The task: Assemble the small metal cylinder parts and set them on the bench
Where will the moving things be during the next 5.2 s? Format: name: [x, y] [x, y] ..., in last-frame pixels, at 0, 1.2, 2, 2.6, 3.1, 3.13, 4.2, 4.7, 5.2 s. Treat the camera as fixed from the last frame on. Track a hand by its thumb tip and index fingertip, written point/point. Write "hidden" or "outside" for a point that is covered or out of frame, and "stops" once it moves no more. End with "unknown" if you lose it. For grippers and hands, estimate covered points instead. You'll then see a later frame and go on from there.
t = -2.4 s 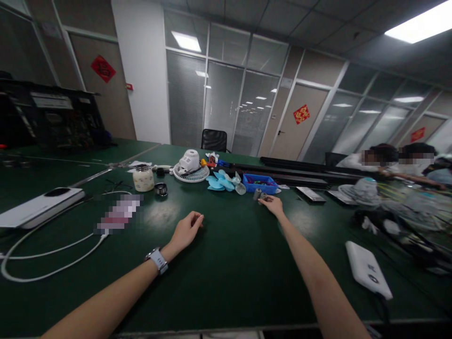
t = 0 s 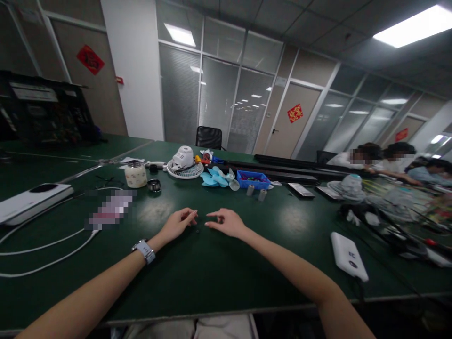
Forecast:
small metal cylinder: [250, 190] [250, 190] [250, 190] [243, 200] [213, 227] [213, 226] [247, 195] [249, 192] [249, 192]
left hand: [197, 214]/[197, 218] [190, 217]/[195, 223] [191, 217]/[195, 224] [193, 218]/[195, 227] [212, 222]/[213, 219] [212, 222]/[212, 219] [202, 231]/[202, 225] [195, 211]/[196, 220] [188, 212]/[190, 221]
right hand: [210, 222]/[210, 213] [265, 190]/[266, 189] [256, 188]/[264, 185] [241, 199]/[246, 199] [206, 232]/[209, 223] [206, 232]/[210, 223] [244, 196]/[249, 193] [217, 214]/[220, 205] [232, 192]/[233, 193]

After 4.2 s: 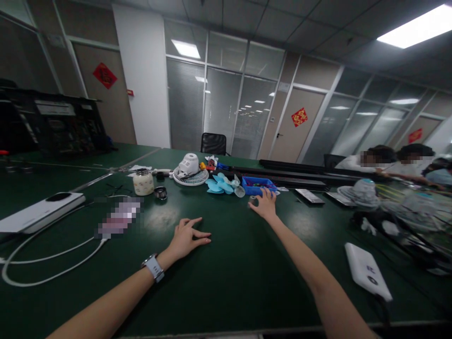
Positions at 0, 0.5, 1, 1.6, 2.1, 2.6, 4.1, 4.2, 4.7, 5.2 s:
left hand: [208, 241]/[208, 234] [201, 220]/[202, 229] [194, 221]/[196, 229] [195, 218]/[196, 228] [197, 218]/[197, 230] [197, 212]/[198, 221] stops
right hand: [250, 203]/[256, 199] [224, 222]/[226, 213] [238, 200]/[239, 200] [256, 190]/[258, 192] [248, 200]/[249, 194] [266, 200]/[278, 193] [275, 198]/[272, 197] [273, 196]/[270, 196] [265, 200]/[270, 197] [261, 194]/[262, 192]

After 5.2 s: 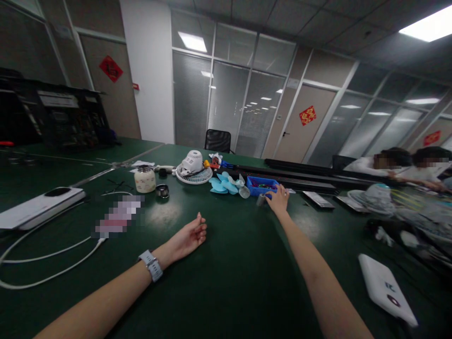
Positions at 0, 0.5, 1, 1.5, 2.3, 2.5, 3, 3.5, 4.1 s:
right hand: [267, 196]/[268, 194] [264, 194]/[267, 195] [262, 194]/[265, 195] [266, 196]/[266, 196] [275, 192]/[276, 194] [281, 194]/[282, 195] [279, 196]/[279, 196] [279, 196]/[279, 197] [271, 207]/[275, 203]

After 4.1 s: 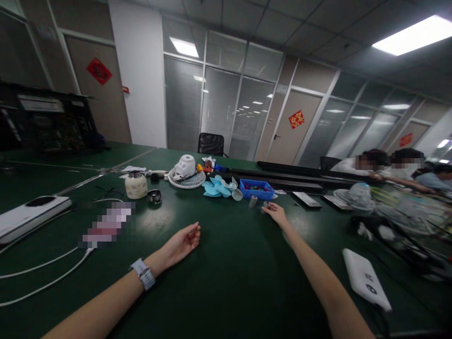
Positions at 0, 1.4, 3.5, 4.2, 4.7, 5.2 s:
small metal cylinder: [265, 207] [223, 243] hidden [311, 244] [311, 244] hidden
left hand: [197, 226]/[198, 229] [205, 238]/[205, 233] [189, 233]/[191, 236] [189, 233]/[190, 236] [190, 235]/[190, 239] [190, 236]/[190, 240]
right hand: [262, 208]/[266, 204] [215, 251]/[221, 240] unknown

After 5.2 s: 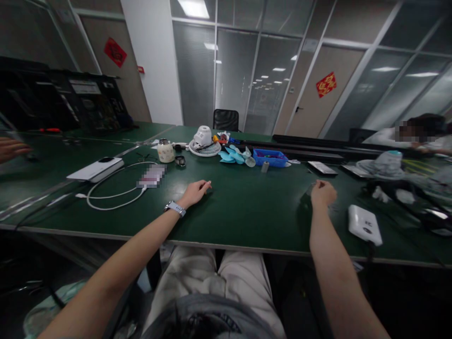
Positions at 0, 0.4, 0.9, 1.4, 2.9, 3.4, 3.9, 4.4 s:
small metal cylinder: hidden hidden hidden [314, 187] [231, 191] [230, 189] [230, 190] [285, 180]
left hand: [211, 183]/[211, 189] [213, 184]/[212, 189] [210, 182]/[210, 188] [210, 183]/[209, 186] [232, 185]/[232, 185] [227, 179]/[228, 179] [217, 188]/[216, 181] [211, 179]/[210, 189]

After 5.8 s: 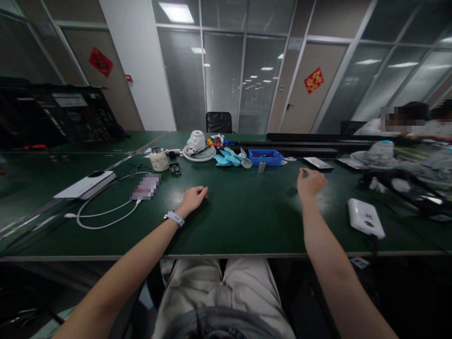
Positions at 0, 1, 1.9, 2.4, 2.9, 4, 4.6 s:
small metal cylinder: [261, 168] [261, 168] [254, 171] [225, 191] [224, 192] [226, 192] [314, 193]
left hand: [208, 188]/[206, 198] [209, 189]/[206, 199] [210, 190]/[207, 200] [214, 187]/[214, 189] [225, 183]/[225, 183] [207, 186]/[209, 191] [206, 186]/[208, 192]
right hand: [301, 170]/[301, 168] [269, 174]/[271, 169] [244, 179]/[249, 172] [222, 211]/[218, 199] [221, 210]/[217, 201] [223, 200]/[225, 190] [307, 198]/[304, 191]

